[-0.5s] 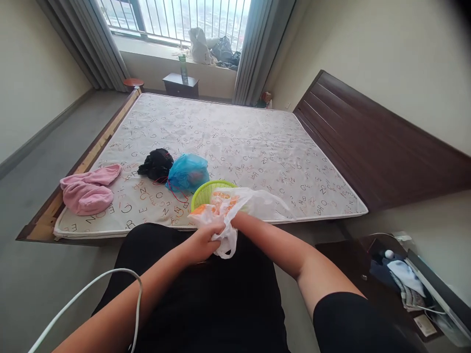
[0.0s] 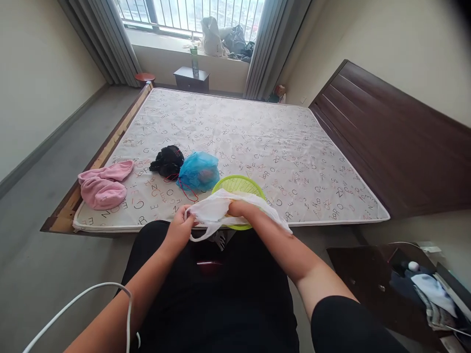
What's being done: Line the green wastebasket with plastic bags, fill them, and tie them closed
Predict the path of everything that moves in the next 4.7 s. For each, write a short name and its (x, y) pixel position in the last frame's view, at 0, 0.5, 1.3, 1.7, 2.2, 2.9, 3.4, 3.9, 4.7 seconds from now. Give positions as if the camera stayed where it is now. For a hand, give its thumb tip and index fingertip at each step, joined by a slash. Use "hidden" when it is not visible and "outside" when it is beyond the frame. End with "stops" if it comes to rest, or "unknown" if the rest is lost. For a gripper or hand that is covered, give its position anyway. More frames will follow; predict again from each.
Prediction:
green plastic wastebasket: (239, 196) (239, 196) (239, 196) (239, 196) (242, 218) (234, 234) (237, 238) (230, 240) (226, 240)
white plastic bag with orange print: (228, 210) (232, 210) (229, 188) (227, 189) (226, 218) (219, 230) (219, 233) (216, 238) (211, 239)
left hand: (197, 214)/(194, 211) (229, 226)/(234, 225) (220, 189)/(212, 186) unknown
right hand: (223, 201)/(226, 202) (252, 223)/(248, 223) (249, 198)/(252, 190) (251, 190)/(256, 192) (254, 193)/(252, 196) (243, 211)/(242, 210) (234, 203)/(230, 204) (232, 211)/(233, 213) (238, 228)/(233, 214)

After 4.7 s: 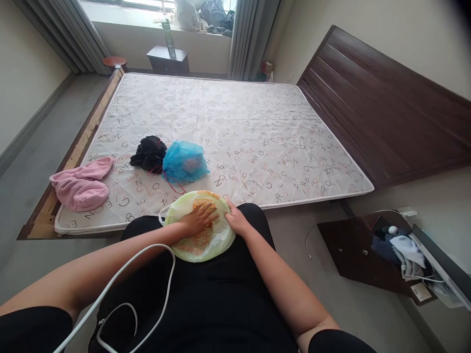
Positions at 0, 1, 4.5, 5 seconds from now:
green plastic wastebasket: (200, 227) (208, 215) (208, 194) (208, 195)
white plastic bag with orange print: (200, 227) (208, 212) (208, 194) (208, 195)
crumpled black bag: (149, 155) (149, 155) (205, 187) (211, 200)
left hand: (209, 227)/(219, 219) (217, 216)/(222, 214) (215, 194)/(214, 179) (188, 195)/(180, 186)
right hand: (226, 215)/(221, 201) (234, 207)/(233, 195) (218, 192)/(212, 187) (237, 194)/(236, 192)

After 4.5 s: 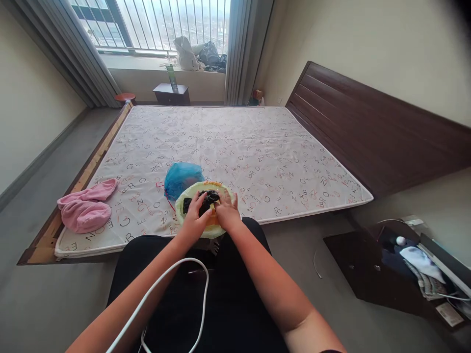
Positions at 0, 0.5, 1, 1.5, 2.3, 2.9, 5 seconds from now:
green plastic wastebasket: (206, 210) (207, 211) (208, 211) (205, 230) (216, 220) (213, 210) (204, 202)
white plastic bag with orange print: (206, 210) (207, 211) (208, 211) (204, 229) (217, 223) (203, 208) (200, 202)
crumpled black bag: (204, 203) (211, 216) (211, 217) (208, 229) (220, 222) (215, 213) (213, 209)
left hand: (212, 209)/(211, 195) (187, 212)/(180, 203) (189, 218)/(189, 217) (183, 197)/(182, 197) (193, 211)/(206, 208) (171, 208)/(165, 194) (163, 186)/(169, 201)
right hand: (216, 208)/(210, 202) (235, 209)/(235, 207) (230, 216)/(232, 206) (232, 226)/(229, 210) (239, 219)/(239, 205) (238, 202)/(236, 204) (229, 193)/(234, 181)

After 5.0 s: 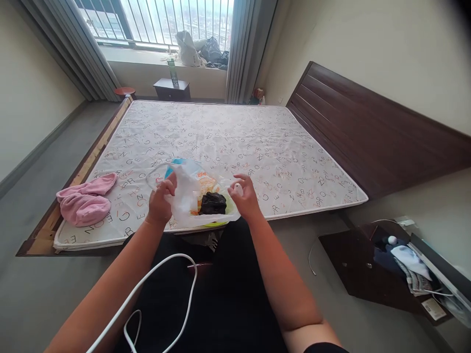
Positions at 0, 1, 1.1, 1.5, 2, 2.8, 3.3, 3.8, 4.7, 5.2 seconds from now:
white plastic bag with orange print: (200, 197) (214, 210) (212, 210) (211, 213) (215, 212) (217, 208) (211, 209) (211, 202) (211, 205) (213, 212)
crumpled black bag: (213, 204) (220, 215) (218, 215) (212, 212) hidden hidden (210, 214) hidden hidden hidden
left hand: (165, 181)/(170, 196) (217, 220)/(219, 203) (220, 228)/(224, 221) (196, 203)/(199, 198) (198, 207)/(199, 205) (199, 209)/(194, 213) (210, 219)/(216, 208) (222, 225)/(224, 228) (208, 222)/(206, 222) (202, 223)/(210, 222)
right hand: (228, 189)/(234, 178) (226, 194)/(228, 205) (227, 190)/(230, 201) (220, 203)/(219, 197) (203, 221)/(205, 224) (201, 225)/(202, 217) (215, 208)/(208, 198) (208, 217)/(194, 211) (211, 224)/(203, 220) (204, 210)/(199, 214)

